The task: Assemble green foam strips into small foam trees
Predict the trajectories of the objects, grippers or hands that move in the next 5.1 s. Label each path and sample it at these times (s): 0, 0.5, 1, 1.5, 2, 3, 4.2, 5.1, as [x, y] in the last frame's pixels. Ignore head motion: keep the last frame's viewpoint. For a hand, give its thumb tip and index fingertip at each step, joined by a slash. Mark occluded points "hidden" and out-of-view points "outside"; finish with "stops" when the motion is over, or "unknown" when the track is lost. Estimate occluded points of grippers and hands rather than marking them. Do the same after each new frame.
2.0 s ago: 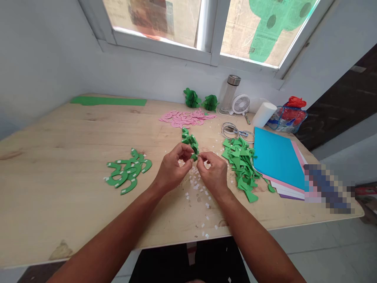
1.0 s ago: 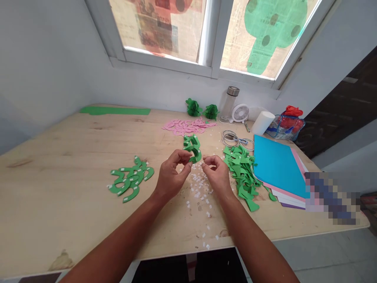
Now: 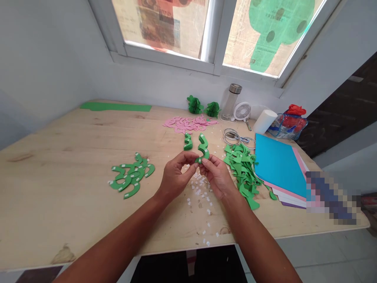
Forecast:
left hand: [198, 165]/[199, 159] [198, 166]/[198, 160] [199, 165]/[198, 159] [199, 163]/[198, 158] [203, 171]/[203, 161] [199, 167]/[195, 166] [198, 166]/[197, 163] [197, 162]/[197, 162]

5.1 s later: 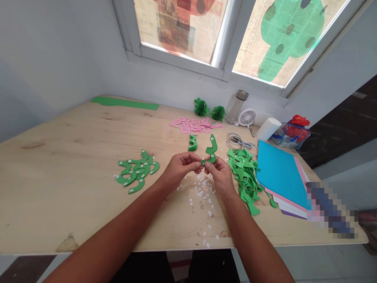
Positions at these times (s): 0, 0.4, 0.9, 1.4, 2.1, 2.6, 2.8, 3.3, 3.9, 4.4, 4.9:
stack of curved green foam strips: [211, 151] [211, 150] [210, 153] [211, 152] [209, 153] [198, 158] [197, 159] [204, 160] stops
left hand: [204, 164]/[203, 164] [207, 164]/[203, 165] [203, 164]/[200, 166] [203, 164]/[201, 164] [202, 160]/[201, 156] [198, 160]/[197, 156] [198, 160]/[197, 157] [186, 153]/[186, 151] [147, 153]/[141, 154] [150, 151]/[145, 152] [156, 153]/[148, 154]
right hand: [205, 163]/[205, 161] [204, 163]/[204, 162] [209, 160]/[207, 162] [210, 159]/[209, 161] [208, 160]/[207, 162] [198, 167]/[198, 169] [197, 168]/[198, 169] [203, 163]/[205, 168] stops

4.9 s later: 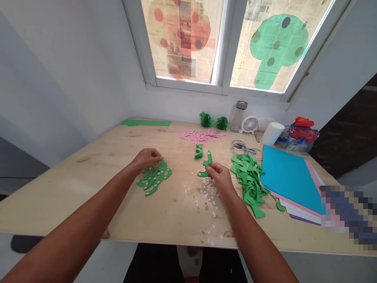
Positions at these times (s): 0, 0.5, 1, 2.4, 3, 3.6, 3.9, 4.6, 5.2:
stack of curved green foam strips: [207, 164] [205, 164] [199, 170] [200, 167] [206, 163] [207, 163] stops
bunch of green foam strips with white dots: [156, 175] [161, 171] [172, 177] [185, 180] [188, 173] [192, 173] [191, 172] [188, 167] [190, 166]
left hand: [166, 160]/[161, 161] [160, 158]/[156, 159] [176, 161]/[173, 161] [200, 169]/[196, 169] [193, 161]/[190, 161] [193, 181]/[197, 165] [194, 185]/[196, 170] [189, 178]/[191, 163] [188, 177]/[190, 165]
right hand: [206, 167]/[207, 172] [204, 168]/[207, 174] [199, 174]/[199, 176] [200, 171]/[199, 172] [206, 166]/[205, 166] [206, 167]/[206, 166] [207, 166]/[207, 166] [208, 165]/[208, 165] [210, 164]/[210, 165]

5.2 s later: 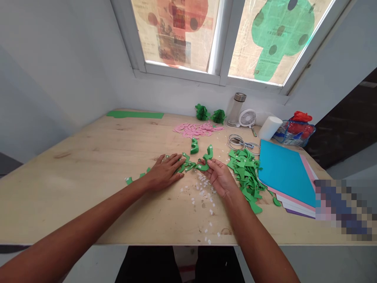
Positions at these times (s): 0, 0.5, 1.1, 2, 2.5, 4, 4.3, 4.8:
stack of curved green foam strips: [207, 158] [204, 162] [207, 158] [207, 157] [210, 155] [199, 164] [197, 167] [197, 170]
bunch of green foam strips with white dots: [186, 164] [185, 166] [178, 156] stops
single green foam strip with white dots: [138, 177] [138, 177] [148, 181] [165, 157] stops
left hand: [183, 174]/[186, 160] [183, 171]/[187, 159] [154, 184]/[157, 168] [194, 164]/[198, 160] [203, 161]/[203, 156] [198, 160]/[197, 157] [197, 159]/[196, 156] [197, 163]/[198, 158]
right hand: [207, 161]/[207, 161] [205, 165]/[205, 166] [210, 161]/[208, 160] [208, 160]/[208, 160] [211, 158]/[211, 158] [202, 161]/[202, 158] [199, 163]/[196, 165] [198, 164]/[197, 168]

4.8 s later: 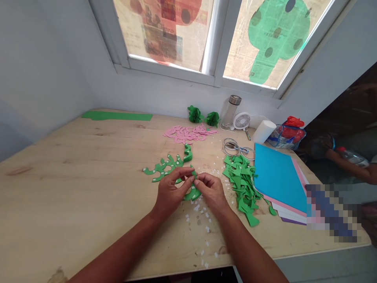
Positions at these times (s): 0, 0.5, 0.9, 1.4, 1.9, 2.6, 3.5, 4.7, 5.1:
left hand: [193, 178]/[193, 172] [190, 172]/[187, 170] [189, 173]/[186, 169] [192, 177]/[193, 175] [195, 179]/[199, 176] [193, 178]/[196, 179] [192, 177]/[193, 177] [194, 178]/[194, 177] [193, 177]/[191, 178]

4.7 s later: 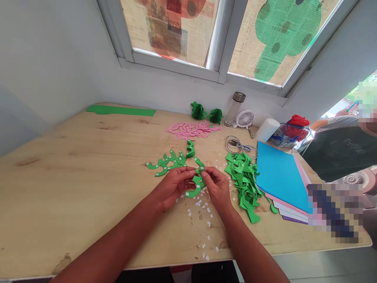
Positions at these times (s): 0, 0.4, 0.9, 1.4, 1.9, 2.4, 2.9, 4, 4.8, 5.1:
left hand: [197, 173]/[197, 173] [196, 172]/[194, 173] [195, 173]/[193, 175] [199, 179]/[196, 181] stops

